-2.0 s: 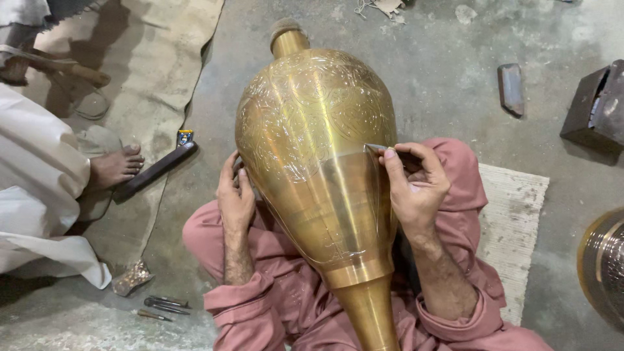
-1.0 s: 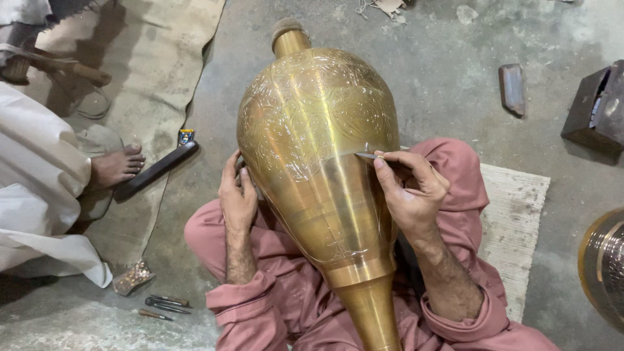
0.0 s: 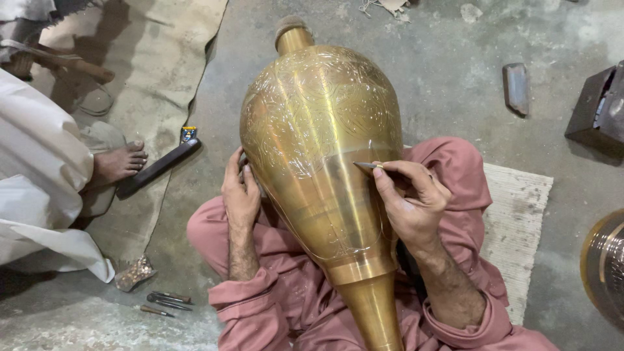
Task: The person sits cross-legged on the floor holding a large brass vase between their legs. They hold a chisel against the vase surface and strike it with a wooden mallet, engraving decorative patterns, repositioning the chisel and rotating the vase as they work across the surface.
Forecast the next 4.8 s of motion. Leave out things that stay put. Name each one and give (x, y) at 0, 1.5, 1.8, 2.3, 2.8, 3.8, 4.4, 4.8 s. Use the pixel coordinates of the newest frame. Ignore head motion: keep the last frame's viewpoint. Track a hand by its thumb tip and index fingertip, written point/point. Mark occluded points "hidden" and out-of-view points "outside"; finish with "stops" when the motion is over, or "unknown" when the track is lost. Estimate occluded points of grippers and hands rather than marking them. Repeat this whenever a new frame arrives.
small dark metal chisel: (379, 168) (367, 190) (365, 197) (372, 204) (368, 207) (399, 205) (421, 202) (432, 201)
left hand: (246, 167)/(240, 147) (246, 166)/(241, 145) (247, 167)/(241, 146) (248, 165)/(242, 145) (248, 165)/(242, 144) (237, 175)/(222, 156) (193, 220)/(213, 212) (222, 227)/(191, 216)
right hand: (379, 173)/(385, 163) (367, 193)/(375, 183) (365, 200)/(372, 190) (376, 209)/(380, 198) (368, 214)/(375, 202) (406, 207)/(408, 200) (426, 198)/(434, 179) (423, 213)/(453, 165)

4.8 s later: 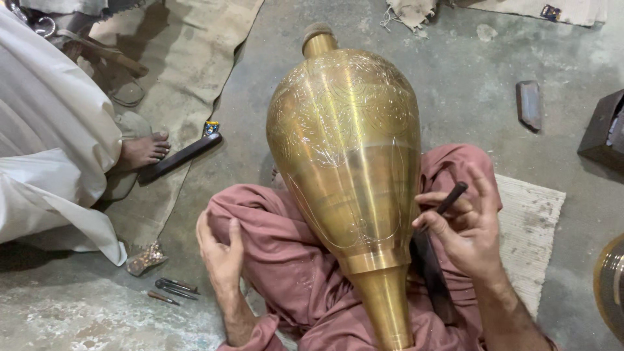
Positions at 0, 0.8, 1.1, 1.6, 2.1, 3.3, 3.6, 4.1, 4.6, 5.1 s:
small dark metal chisel: (444, 205) (253, 187) (278, 180) (311, 182) (367, 202) (391, 226) (392, 225) (388, 225) (382, 220) (379, 213)
wooden bar mallet: (430, 270) (430, 270) (418, 259) (475, 201) (462, 203) (501, 214) (478, 225) (454, 218) (464, 209) (488, 182)
left hand: (234, 220)/(205, 207) (255, 187)/(245, 169) (289, 194)/(284, 172) (322, 204)/(320, 177) (360, 226)/(370, 197) (351, 232)/(399, 218) (358, 228)/(401, 217) (355, 225)/(395, 213) (348, 231)/(390, 210) (357, 231)/(382, 206)
right hand: (434, 216)/(466, 170) (440, 216)/(440, 210) (402, 274)/(418, 234) (457, 233)/(449, 210) (431, 246)/(435, 216) (451, 259)/(481, 221) (449, 257)/(488, 228) (445, 262)/(467, 227) (457, 252)/(478, 214) (460, 233)/(489, 184)

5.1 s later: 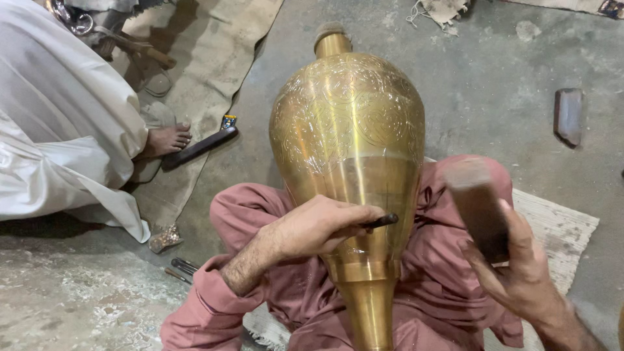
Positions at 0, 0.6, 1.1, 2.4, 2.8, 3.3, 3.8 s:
small dark metal chisel: (379, 221) (369, 216) (362, 215) (342, 218) (327, 233) hidden hidden
wooden bar mallet: (480, 210) (474, 190) (448, 188) (411, 172) (445, 162) (356, 217) (373, 221)
left hand: (355, 236)/(382, 215) (355, 234)/(374, 207) (351, 231)/(363, 204) (348, 235)/(341, 209) (348, 236)/(332, 224) (351, 248)/(329, 241) (353, 247)/(334, 237)
right hand: (467, 249)/(503, 203) (470, 226)/(492, 168) (483, 223)/(473, 168) (465, 188)/(422, 146) (477, 181)/(406, 152) (381, 231)/(303, 220) (385, 256)/(293, 245)

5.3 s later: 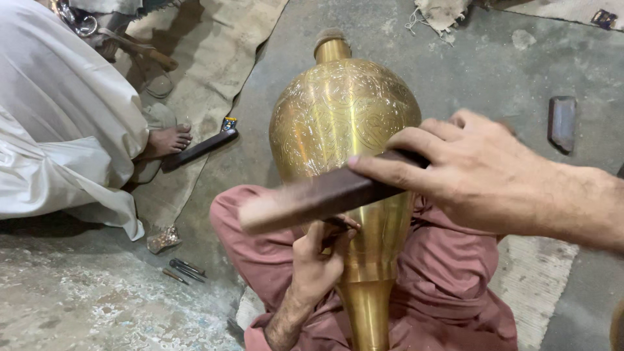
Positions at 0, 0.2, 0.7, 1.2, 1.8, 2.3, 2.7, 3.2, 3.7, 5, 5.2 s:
small dark metal chisel: (336, 223) (342, 222) (342, 218) (343, 228) (336, 231) hidden hidden hidden (350, 207) stops
wooden bar mallet: (371, 182) (381, 179) (380, 176) (406, 182) (357, 195) (396, 215) (377, 239) (403, 201) (438, 197) (429, 176) (435, 161)
left hand: (348, 234)/(342, 220) (350, 235)/(345, 215) (351, 234)/(343, 213) (349, 236)/(342, 222) (348, 240)/(342, 224) (348, 245)/(337, 229) (351, 253)/(338, 237) (323, 232)/(308, 213) (357, 223)/(352, 196) (350, 227)/(352, 197) (352, 225)/(353, 195)
right hand: (420, 180)/(351, 158) (432, 183)/(368, 160) (420, 194)/(374, 149) (425, 200)/(364, 181) (406, 193)/(355, 169) (406, 223)/(342, 222) (398, 247)/(342, 241) (437, 211)/(406, 183) (438, 215)/(428, 176) (446, 188)/(427, 151) (442, 187)/(438, 133)

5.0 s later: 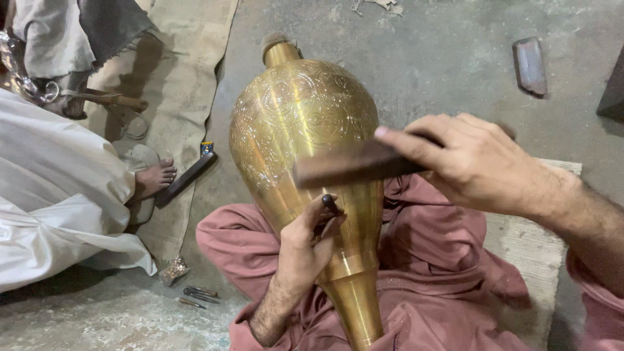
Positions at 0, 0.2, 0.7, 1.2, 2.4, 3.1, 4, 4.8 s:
small dark metal chisel: (331, 206) (334, 202) (344, 199) (350, 201) (372, 209) (381, 224) (381, 221) (384, 229)
wooden bar mallet: (395, 157) (394, 143) (415, 155) (410, 164) (485, 184) (488, 221) (482, 207) (481, 242)
left hand: (336, 223)/(329, 194) (337, 220)/(330, 192) (340, 218)/(337, 180) (346, 219)/(348, 191) (352, 228)/(375, 200) (339, 236)/(387, 215) (351, 230)/(392, 212) (346, 235)/(391, 220)
right hand: (417, 165)/(384, 135) (409, 165)/(388, 114) (425, 160)/(399, 137) (425, 176)/(413, 147) (442, 204)/(459, 182) (438, 228)/(462, 211) (427, 248)/(438, 235) (422, 269)/(433, 266)

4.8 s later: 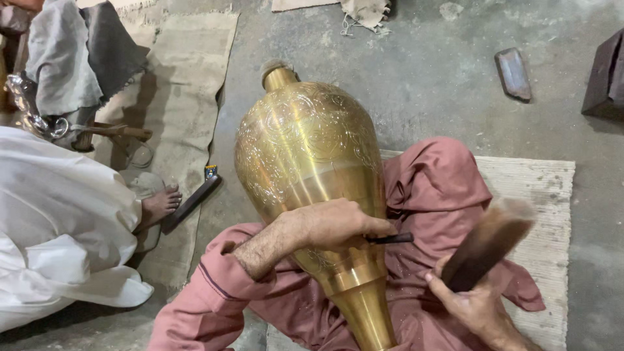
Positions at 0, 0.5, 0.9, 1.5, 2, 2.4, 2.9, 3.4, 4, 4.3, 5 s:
small dark metal chisel: (390, 239) (389, 248) (389, 256) (382, 265) (383, 268) (377, 262) (328, 141) (361, 146) (367, 155) (367, 156) (361, 156)
wooden bar mallet: (487, 246) (451, 259) (458, 265) (421, 278) (446, 309) (457, 311) (441, 191) (401, 180) (434, 134) (458, 130) (451, 130)
left hand: (352, 248)/(396, 229) (357, 252)/(394, 239) (350, 271)/(401, 254) (354, 270)/(391, 264) (359, 267)/(389, 265) (350, 256)/(384, 258) (330, 163)/(333, 137) (345, 168)/(361, 140) (350, 173)/(369, 147) (348, 175)/(370, 151) (345, 174)/(362, 153)
right hand: (432, 277)/(442, 274) (421, 290)/(434, 272) (416, 290)/(429, 274) (404, 293)/(422, 266) (401, 291)/(419, 267) (408, 289)/(433, 270) (417, 228)/(426, 210) (403, 213)/(413, 182) (413, 171)/(424, 155) (415, 162)/(419, 161) (411, 158)/(414, 158)

